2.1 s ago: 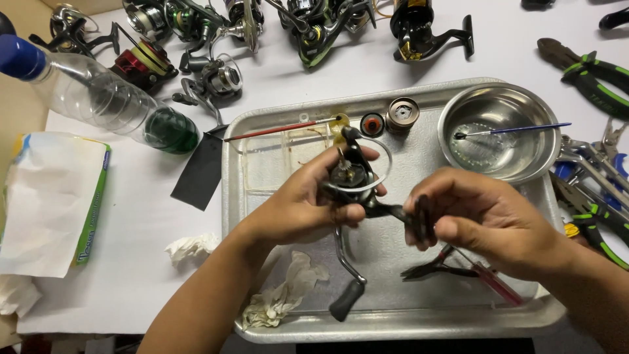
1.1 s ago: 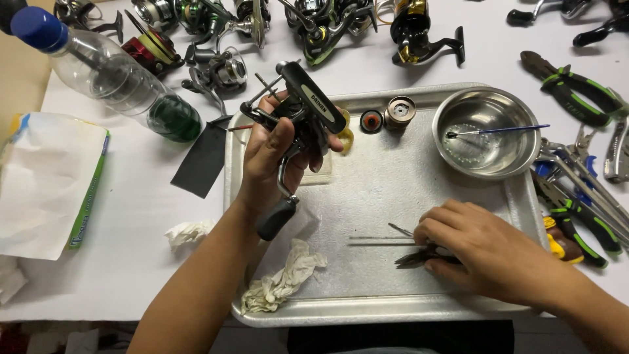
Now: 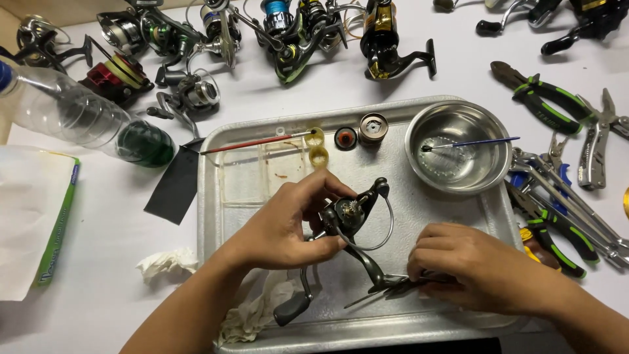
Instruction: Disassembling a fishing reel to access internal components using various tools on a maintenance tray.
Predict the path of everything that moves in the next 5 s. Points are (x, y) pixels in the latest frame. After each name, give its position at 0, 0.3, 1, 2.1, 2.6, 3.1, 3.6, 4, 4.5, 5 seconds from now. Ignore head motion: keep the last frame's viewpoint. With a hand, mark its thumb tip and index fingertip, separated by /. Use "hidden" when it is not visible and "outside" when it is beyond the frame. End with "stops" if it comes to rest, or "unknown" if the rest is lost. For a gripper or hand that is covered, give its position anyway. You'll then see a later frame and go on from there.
black spinning reel without spool: (346, 218) (342, 217) (340, 219) (330, 234) (334, 237) (334, 236) (333, 236) (326, 231) (329, 242) (330, 246)
long screwdriver with red and clear handle: (395, 285) (394, 284) (414, 274) stops
small metal washer: hidden hidden (346, 213) (360, 233) (365, 234) (365, 235) (366, 234) (381, 223) (372, 170) (361, 165)
left hand: (344, 243)/(351, 202) (340, 241)/(348, 201) (346, 241)/(345, 204) (337, 256)/(351, 226) (340, 257)/(347, 235) (337, 254)/(338, 237) (334, 254)/(338, 237) (329, 247)/(329, 232) (328, 260)/(329, 238) (328, 263)/(332, 241)
right hand: (413, 290)/(419, 280) (411, 282)/(419, 272) (445, 202)/(457, 191) (362, 244)/(367, 218) (359, 239)/(361, 228) (361, 239)/(364, 230) (364, 240)/(364, 230) (376, 232)/(378, 221) (376, 176)/(377, 163) (351, 150)/(365, 154)

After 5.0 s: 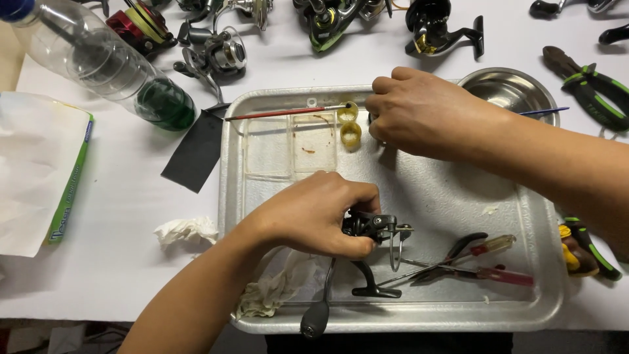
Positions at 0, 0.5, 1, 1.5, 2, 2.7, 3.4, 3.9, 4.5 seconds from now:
black spinning reel without spool: (367, 226) (369, 228) (379, 228) (377, 230) (381, 232) (371, 240) (355, 216) (358, 218) (351, 209)
long screwdriver with red and clear handle: (447, 262) (447, 262) (447, 262) (447, 262) (447, 262) (447, 263) (514, 227) (495, 246) (491, 243)
small metal washer: (396, 147) (384, 142) stops
left hand: (365, 244)/(367, 222) (367, 246)/(370, 225) (375, 251)/(394, 216) (370, 244)/(386, 216) (366, 243)/(387, 222) (372, 261)/(391, 243) (360, 251)/(373, 216) (366, 246)/(376, 210) (366, 237)/(380, 202)
right hand: (389, 129)/(403, 135) (389, 130)/(399, 135) (454, 205)/(429, 182) (393, 251)/(399, 227) (495, 198)/(488, 203) (501, 267)/(484, 256) (580, 248)/(546, 230) (570, 273)/(539, 257) (557, 264)/(525, 251)

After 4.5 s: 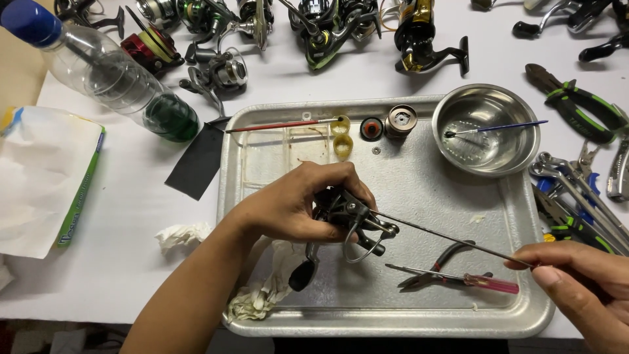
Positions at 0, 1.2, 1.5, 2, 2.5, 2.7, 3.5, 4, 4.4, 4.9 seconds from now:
long screwdriver with red and clear handle: (482, 249) (474, 244) (478, 247) (488, 236) (485, 236) (486, 236) (485, 228) (486, 228) (485, 228) (482, 223)
left hand: (355, 239)/(369, 206) (357, 240)/(353, 212) (358, 245)/(352, 217) (358, 243)/(356, 213) (358, 240)/(353, 213) (359, 245)/(357, 212) (359, 239)/(355, 208) (360, 238)/(357, 208) stops
right hand: (543, 269)/(514, 257) (524, 272)/(505, 247) (521, 272)/(512, 240) (512, 260)/(533, 234) (508, 259)/(525, 241) (516, 256)/(532, 233) (509, 244)/(536, 228) (506, 242)/(514, 223) (503, 235)/(501, 222) (496, 226)/(501, 220)

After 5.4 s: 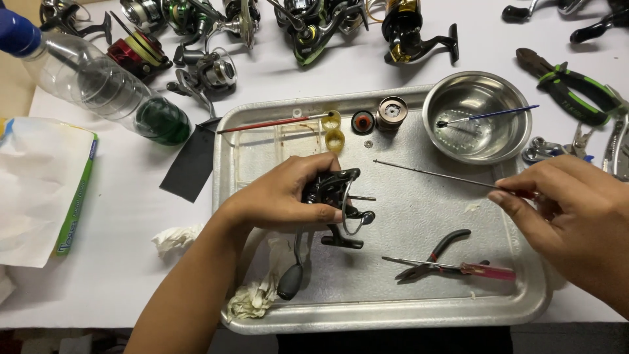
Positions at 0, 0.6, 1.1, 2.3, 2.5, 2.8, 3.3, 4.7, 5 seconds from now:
black spinning reel without spool: (328, 194) (333, 198) (333, 201) (336, 217) (338, 229) (340, 220) (343, 206) (338, 175) (340, 176)
long screwdriver with red and clear handle: (477, 183) (457, 173) (461, 182) (455, 195) (440, 211) (429, 226) (420, 228) (409, 227) (409, 227)
left hand: (341, 217)/(333, 197) (347, 221)/(337, 203) (347, 223)/(351, 195) (339, 245)/(351, 215) (338, 256)/(358, 227) (341, 245)/(358, 215) (351, 228)/(363, 203) (348, 197)/(347, 168) (350, 199)/(349, 169)
right hand: (493, 192)/(500, 187) (467, 181)/(475, 178) (472, 190)/(477, 190) (467, 202)/(473, 200) (450, 220)/(456, 214) (435, 236)/(439, 224) (436, 234)/(443, 227) (615, 182)/(609, 177) (599, 188)/(597, 182)

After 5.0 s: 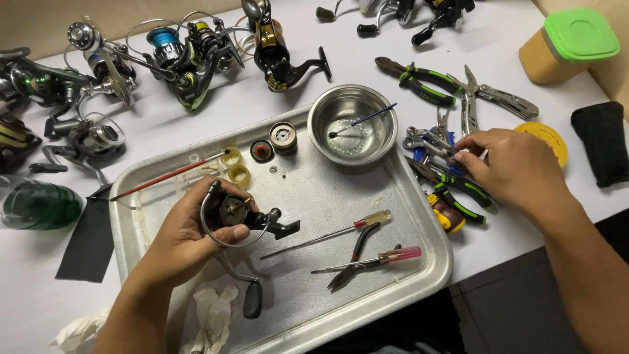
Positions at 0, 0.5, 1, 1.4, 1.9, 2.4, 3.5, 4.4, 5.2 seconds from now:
black spinning reel without spool: (232, 211) (237, 217) (233, 249) (235, 258) (235, 264) (234, 267) (231, 286) (232, 278) (218, 246)
silver offset ring wrench: (466, 163) (450, 151) (415, 200) (345, 258) (325, 257) (321, 258) (304, 263) (302, 259) (298, 244)
left hand: (246, 230)/(241, 201) (250, 235)/(246, 206) (240, 274)/(255, 238) (241, 285)/(260, 250) (241, 291)/(258, 255) (242, 296)/(258, 261) (241, 341)/(250, 290) (247, 331)/(255, 280) (250, 285)/(237, 242)
right hand: (462, 156)/(461, 151) (461, 157)/(459, 153) (440, 210)/(431, 198) (365, 259)/(354, 261) (335, 257)/(335, 264) (331, 256)/(332, 264) (313, 265)/(308, 264) (313, 254)/(309, 254) (307, 249)/(308, 257)

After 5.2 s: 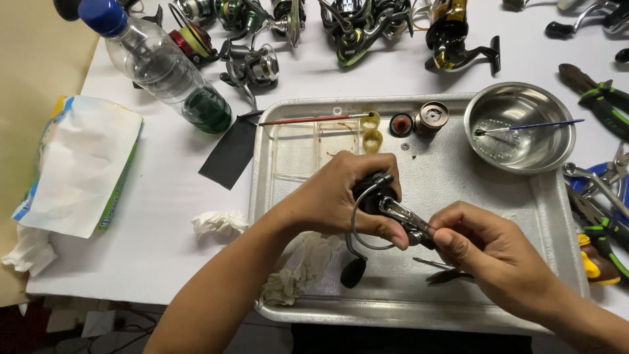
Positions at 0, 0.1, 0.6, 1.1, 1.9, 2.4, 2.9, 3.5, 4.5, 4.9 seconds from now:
black spinning reel without spool: (376, 199) (375, 203) (379, 196) (378, 214) (379, 244) (380, 238) (376, 248) (375, 196) (383, 209) (392, 208)
silver offset ring wrench: (427, 228) (429, 228) (430, 218) (448, 229) (436, 234) (436, 232) (427, 234) (429, 206) (500, 242) outside
left hand: (401, 245)/(393, 202) (399, 252)/(389, 209) (402, 245)/(393, 197) (394, 264)/(390, 217) (383, 297)/(382, 250) (388, 288)/(383, 244) (380, 298)/(379, 256) (395, 238)/(389, 194) (402, 251)/(395, 210) (401, 232)/(401, 199)
right hand: (439, 236)/(431, 244) (444, 235)/(437, 241) (444, 226)/(440, 235) (466, 229)/(461, 231) (448, 235)/(446, 230) (449, 229)/(449, 226) (435, 235)/(442, 231) (441, 212)/(441, 224) (522, 243)/(512, 237) outside

